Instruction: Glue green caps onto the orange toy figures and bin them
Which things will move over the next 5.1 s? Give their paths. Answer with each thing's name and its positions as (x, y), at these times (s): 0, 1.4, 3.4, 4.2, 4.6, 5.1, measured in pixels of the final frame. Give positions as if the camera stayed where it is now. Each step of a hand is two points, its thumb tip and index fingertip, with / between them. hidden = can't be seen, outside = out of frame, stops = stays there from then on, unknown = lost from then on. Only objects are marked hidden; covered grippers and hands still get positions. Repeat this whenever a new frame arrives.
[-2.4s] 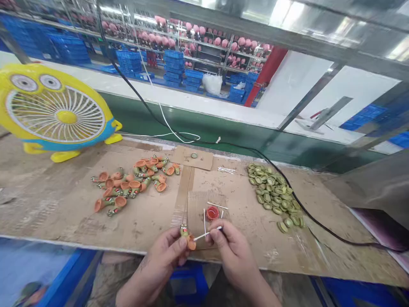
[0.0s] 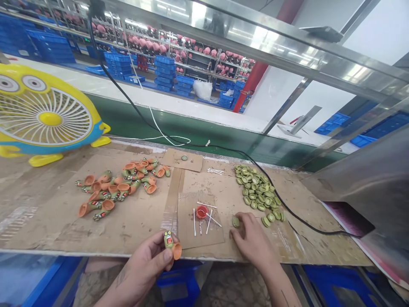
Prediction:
orange and green toy figure: (173, 245) (192, 254) hidden hidden hidden hidden
green cap: (236, 222) (229, 241) hidden hidden hidden hidden
white cotton swab: (213, 220) (213, 220) (224, 215) (208, 211) (213, 210) (198, 234)
orange and green toy figure: hidden hidden hidden (109, 222) (157, 232) (175, 240)
left hand: (175, 245)/(179, 245) (197, 267)/(196, 248) outside (110, 212)/(110, 209) (159, 233)/(157, 223) (177, 246)/(176, 235)
right hand: (238, 227)/(235, 215) (227, 244)/(226, 232) (225, 225)/(222, 224) (208, 209)/(204, 214) (214, 210)/(210, 215) (204, 227)/(197, 237)

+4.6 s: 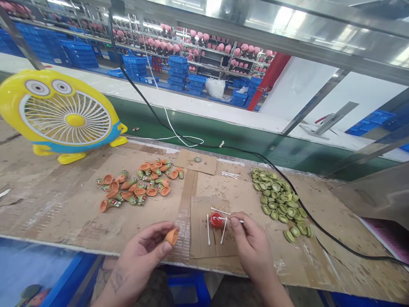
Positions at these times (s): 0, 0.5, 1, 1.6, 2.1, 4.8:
white cotton swab: (230, 219) (215, 246) (214, 249) (212, 251) (227, 226) hidden
orange and green toy figure: (171, 238) (190, 249) (190, 251) (191, 256) (185, 246) (177, 243)
left hand: (174, 239)/(171, 227) (192, 256)/(190, 243) (193, 255)/(191, 246) (195, 259)/(193, 250) (186, 250)/(186, 237) (184, 257)/(181, 238)
right hand: (232, 219)/(226, 223) (222, 240)/(214, 249) (221, 244)/(212, 253) (217, 241)/(211, 256) (230, 224)/(223, 228) unknown

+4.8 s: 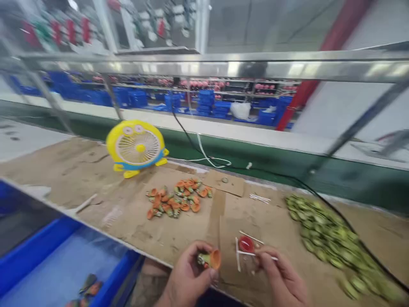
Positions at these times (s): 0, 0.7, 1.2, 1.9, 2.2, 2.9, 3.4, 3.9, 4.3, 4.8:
white cotton swab: hidden (243, 271) (258, 254) (254, 264) (248, 271) (272, 257) (261, 255) stops
orange and green toy figure: (210, 259) (216, 268) (214, 261) (218, 265) (221, 271) (216, 269) (219, 276) (214, 275) (218, 278) (226, 276)
green cap: hidden hidden hidden hidden hidden hidden hidden (310, 246) (300, 260) (271, 269)
left hand: (218, 274)/(214, 256) (223, 279)/(220, 261) (220, 267)/(215, 253) (220, 267)/(219, 260) (226, 274)/(225, 271) (217, 265)/(220, 272) (221, 275)/(222, 278) (216, 276)/(216, 272) (221, 280)/(220, 277) (230, 285)/(227, 270)

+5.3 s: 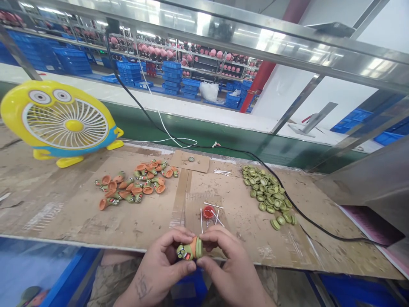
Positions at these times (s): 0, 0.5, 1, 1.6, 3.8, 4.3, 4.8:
orange and green toy figure: (187, 251) (187, 256) (183, 252) (209, 282) hidden hidden outside
green cap: (199, 248) (197, 253) (195, 251) (214, 274) hidden hidden outside
left hand: (195, 264)/(191, 245) (195, 274)/(192, 252) (193, 269)/(188, 249) (205, 278)/(212, 277) unknown
right hand: (204, 259)/(198, 245) (205, 262)/(196, 253) (198, 261)/(191, 249) (220, 288)/(211, 275) unknown

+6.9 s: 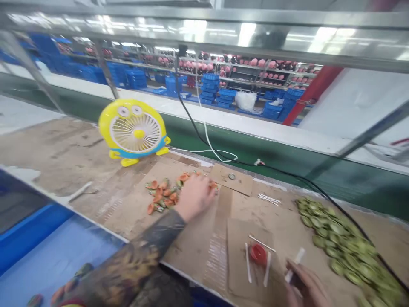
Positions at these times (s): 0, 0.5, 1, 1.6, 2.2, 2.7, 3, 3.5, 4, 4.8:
white cotton swab: hidden hidden (282, 266) (271, 256) (284, 264) (266, 271) (262, 271) (281, 261) (273, 256) (268, 262)
orange and green toy figure: (214, 186) (233, 197) (235, 251) (240, 261) (240, 263) (241, 267) (242, 268) (242, 260) stops
left hand: (217, 190)/(212, 187) (231, 204)/(236, 194) (244, 261)/(247, 247) (243, 267)/(242, 257) (243, 266)/(243, 257) (244, 265)/(247, 263) (243, 267)/(247, 264) (242, 263)/(249, 257) (240, 263)/(243, 253) (241, 263)/(245, 252)

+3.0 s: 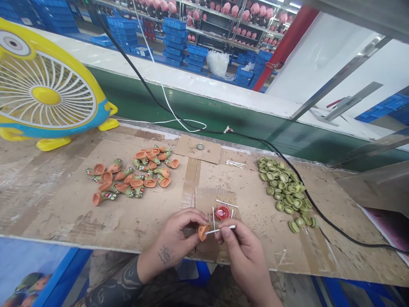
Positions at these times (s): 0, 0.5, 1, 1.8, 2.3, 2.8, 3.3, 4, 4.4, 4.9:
white cotton swab: (220, 230) (236, 217) (231, 213) (225, 222) (230, 213) (234, 215) (220, 222) (234, 213) (231, 213) (220, 217)
orange and green toy figure: (203, 233) (203, 225) (203, 224) (203, 223) (197, 216) (199, 219) (199, 220) (197, 218) stops
left hand: (204, 231)/(207, 228) (203, 228)/(209, 221) (202, 228)/(205, 219) (203, 228)/(207, 217) (199, 222)/(205, 206) (200, 226)/(205, 211) (201, 227)/(204, 213) (200, 224)/(201, 212) stops
right hand: (223, 227)/(218, 235) (239, 218)/(234, 218) (232, 211)/(227, 212) (229, 224)/(223, 225) (231, 211)/(226, 213) (237, 216)/(231, 217) (224, 222)/(217, 225) (236, 214)/(231, 215) (232, 212)/(227, 213) (222, 215)/(217, 218)

